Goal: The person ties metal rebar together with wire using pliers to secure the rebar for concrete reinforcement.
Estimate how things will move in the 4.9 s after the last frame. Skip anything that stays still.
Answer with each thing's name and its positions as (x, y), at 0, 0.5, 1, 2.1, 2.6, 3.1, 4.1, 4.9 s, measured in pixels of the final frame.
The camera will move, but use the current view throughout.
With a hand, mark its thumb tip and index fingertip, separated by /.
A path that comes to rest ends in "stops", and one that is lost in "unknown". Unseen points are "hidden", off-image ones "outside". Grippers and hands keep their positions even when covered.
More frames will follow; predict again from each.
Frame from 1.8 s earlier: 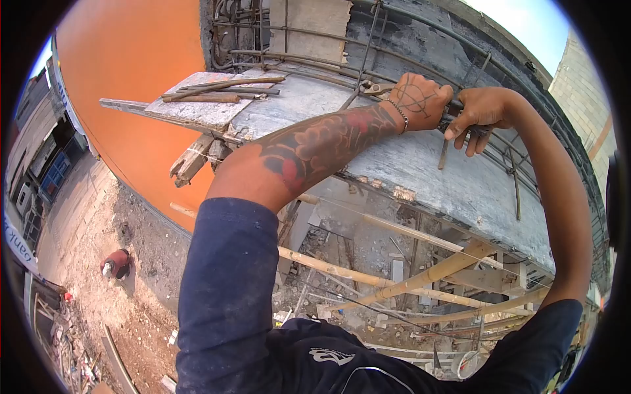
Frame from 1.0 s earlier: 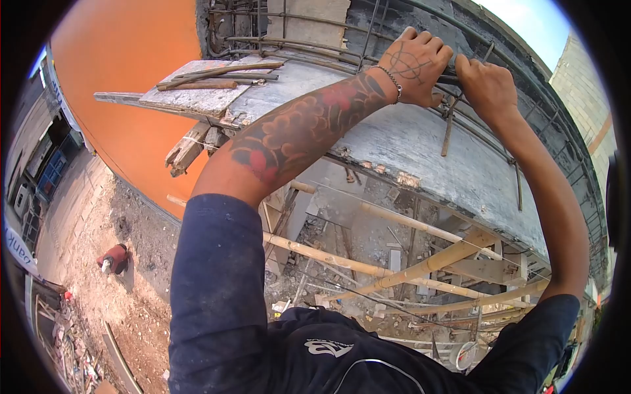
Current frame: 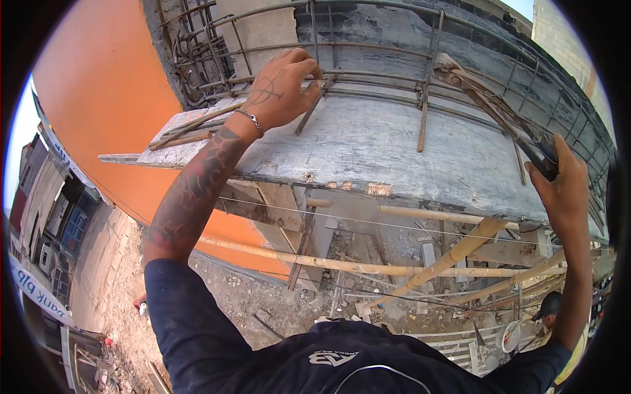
long steel pincer pliers: (493, 106) (494, 290) (451, 292) (434, 310) (433, 297) (438, 300) (421, 298) (412, 283)
left hand: (318, 87)/(316, 72) (317, 56)/(300, 59) (325, 73)/(294, 83) (345, 78)/(307, 82) (339, 77)/(306, 82) (336, 71)/(306, 80) (324, 82)/(303, 74) (301, 79)/(290, 76)
right hand: (535, 167)/(547, 148) (463, 321)/(489, 311) (423, 322)/(442, 314) (421, 325)/(431, 316) (418, 322)/(431, 318) (417, 327)/(433, 327) (408, 312)/(423, 306) (411, 316)/(423, 314)

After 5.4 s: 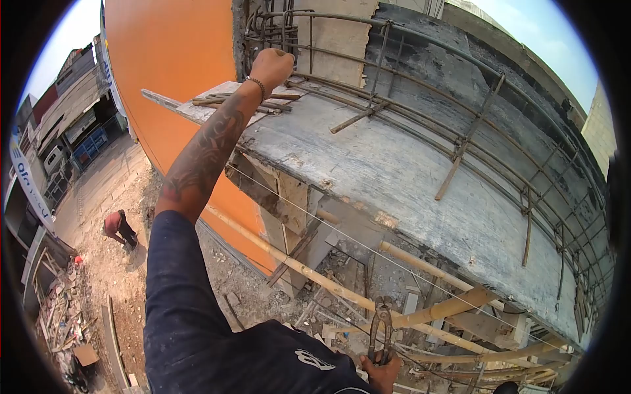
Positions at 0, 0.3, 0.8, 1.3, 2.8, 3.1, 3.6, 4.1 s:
long steel pincer pliers: (381, 330) (371, 320) (372, 314) (375, 320) hidden (459, 375) (448, 364) (452, 361)
thin tie wire: hidden hidden hidden hidden (471, 382) (466, 382) (464, 369) (478, 376)
left hand: (294, 55)/(293, 57) (292, 46)/(281, 58) (290, 39)/(281, 55) (363, 363)/(375, 341) (454, 383)/(449, 378) (466, 381)/(461, 379) (452, 374)/(447, 375) (461, 347)/(461, 364)
right hand: (365, 357)/(376, 360) (358, 351)/(374, 353) (358, 345)/(372, 350) (382, 339)/(380, 345) (468, 393)/(461, 391) (462, 387)/(449, 388) (459, 382)/(449, 380) (488, 391)/(489, 386)

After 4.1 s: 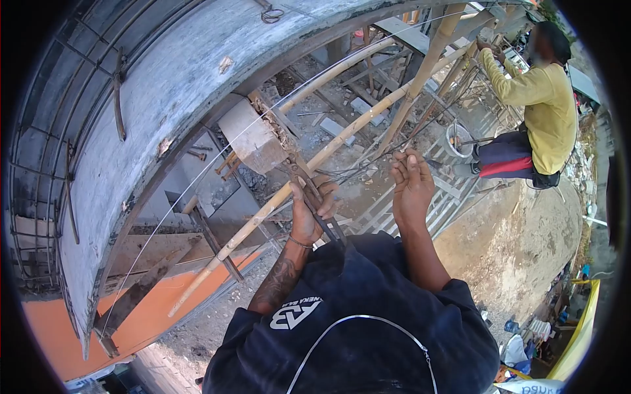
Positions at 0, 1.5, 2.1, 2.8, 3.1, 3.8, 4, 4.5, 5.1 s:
long steel pincer pliers: (312, 198) (331, 199) (342, 197) (331, 195) (342, 185) (320, 190) (327, 191) (316, 202) (312, 205)
thin tie wire: (370, 165) (377, 171) (385, 164) (387, 163) (377, 168) (353, 180) (344, 186) (341, 187) (342, 175)
left hand: (294, 183)/(332, 181) (339, 191)/(347, 195) (356, 198)/(357, 205) (344, 187)/(347, 189) (359, 180)/(362, 185) (333, 184)/(335, 187) (337, 191)/(339, 194) (322, 198)/(332, 198) (311, 183)/(325, 203)
right hand: (412, 158)/(406, 151) (410, 163)/(407, 164) (431, 133)/(424, 133) (434, 146)/(427, 149) (401, 167)/(395, 169) (371, 192)/(373, 184) (350, 197)/(346, 190) (348, 188)/(355, 179) (371, 157)/(358, 156)

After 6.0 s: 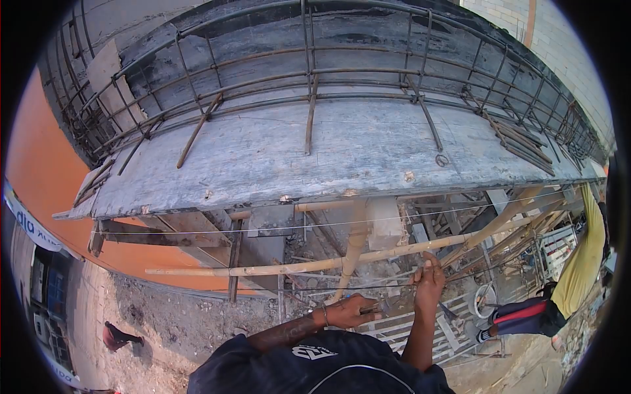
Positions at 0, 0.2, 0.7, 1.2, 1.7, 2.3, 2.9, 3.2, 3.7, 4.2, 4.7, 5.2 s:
long steel pincer pliers: (369, 310) (368, 295) (206, 305) (165, 161) (171, 168) (144, 163) (128, 180) (120, 189) hidden hidden hidden hidden
thin tie wire: (394, 287) (399, 278) (399, 290) (422, 288) (417, 291) (410, 294) (456, 277) (498, 225) (367, 65) (344, 58) (343, 71) (342, 80)
left hand: (381, 317)/(377, 312) (373, 303)/(369, 298) (213, 307)/(198, 269) (166, 153)/(156, 161) (177, 148)/(170, 158) (151, 138)/(142, 154) (250, 68)/(246, 77) (314, 71)/(286, 80) (310, 76)/(286, 88) (310, 72)/(290, 88) (293, 77)/(302, 79) (304, 79)/(298, 87)
right hand: (429, 261)/(422, 254) (449, 260)/(443, 248) (484, 263)/(481, 253) (490, 279)/(484, 268) (497, 275)/(492, 266) (486, 269)/(481, 262) (532, 248)/(528, 242) (526, 195)/(529, 178) (362, 46)/(378, 37) (347, 51)/(363, 45) (347, 65)/(359, 70) (346, 71)/(355, 75)

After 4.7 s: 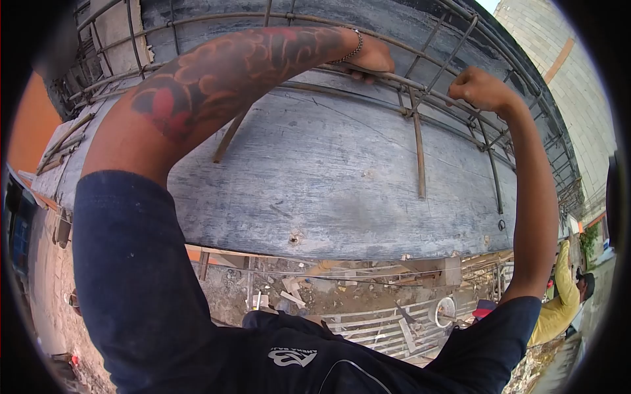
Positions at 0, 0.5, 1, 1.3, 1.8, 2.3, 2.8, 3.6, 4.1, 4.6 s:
thin tie wire: (442, 96) (429, 99) (422, 100) (425, 99) (427, 98) (428, 96) (430, 95) (444, 93) hidden hidden
left hand: (383, 73)/(382, 76) (388, 78)/(374, 83) (386, 77)/(383, 78) (386, 79)/(383, 77) (390, 78)/(380, 80) (383, 82)/(379, 80) (382, 86)/(383, 78) (394, 83)/(392, 79) (397, 79)/(396, 72) (393, 85)/(382, 86)
right hand: (452, 94)/(457, 102) (441, 95)/(442, 100) (431, 106)/(437, 111) (432, 108)/(441, 110) (434, 108)/(441, 110) (432, 106)/(442, 113) (451, 96)/(449, 102) (458, 93)/(468, 98) (442, 84)/(451, 85) (442, 89)/(443, 96)

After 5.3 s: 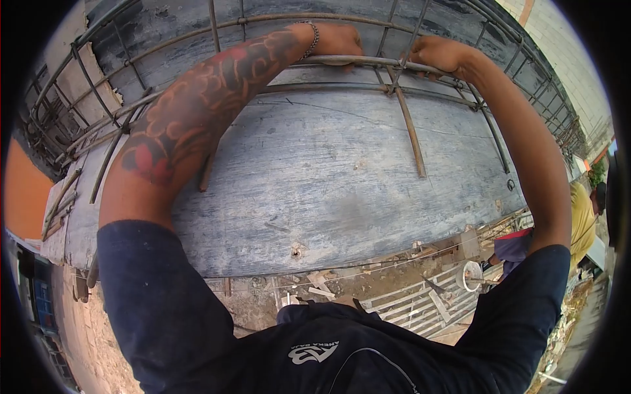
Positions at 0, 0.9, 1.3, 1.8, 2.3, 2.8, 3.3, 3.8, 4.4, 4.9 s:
thin tie wire: (394, 64) (387, 57) (387, 61) (387, 60) (388, 58) (387, 58) (384, 60) (386, 59) (386, 56) (383, 55)
left hand: (355, 60)/(356, 55) (349, 54)/(350, 56) (362, 63)/(355, 79) (365, 51)/(372, 39) (372, 60)/(376, 47) (366, 66)/(374, 52) (351, 56)/(352, 55) (364, 58)/(359, 71) (383, 44)/(370, 49) (380, 42)/(374, 51)
right hand: (412, 58)/(404, 60) (410, 62)/(407, 70) (399, 62)/(402, 71) (399, 63)/(399, 73) (400, 64)/(400, 67) (400, 63)/(395, 64) (405, 64)/(406, 66) (398, 59)/(401, 69) (396, 60)/(393, 63) (385, 58)/(395, 61)

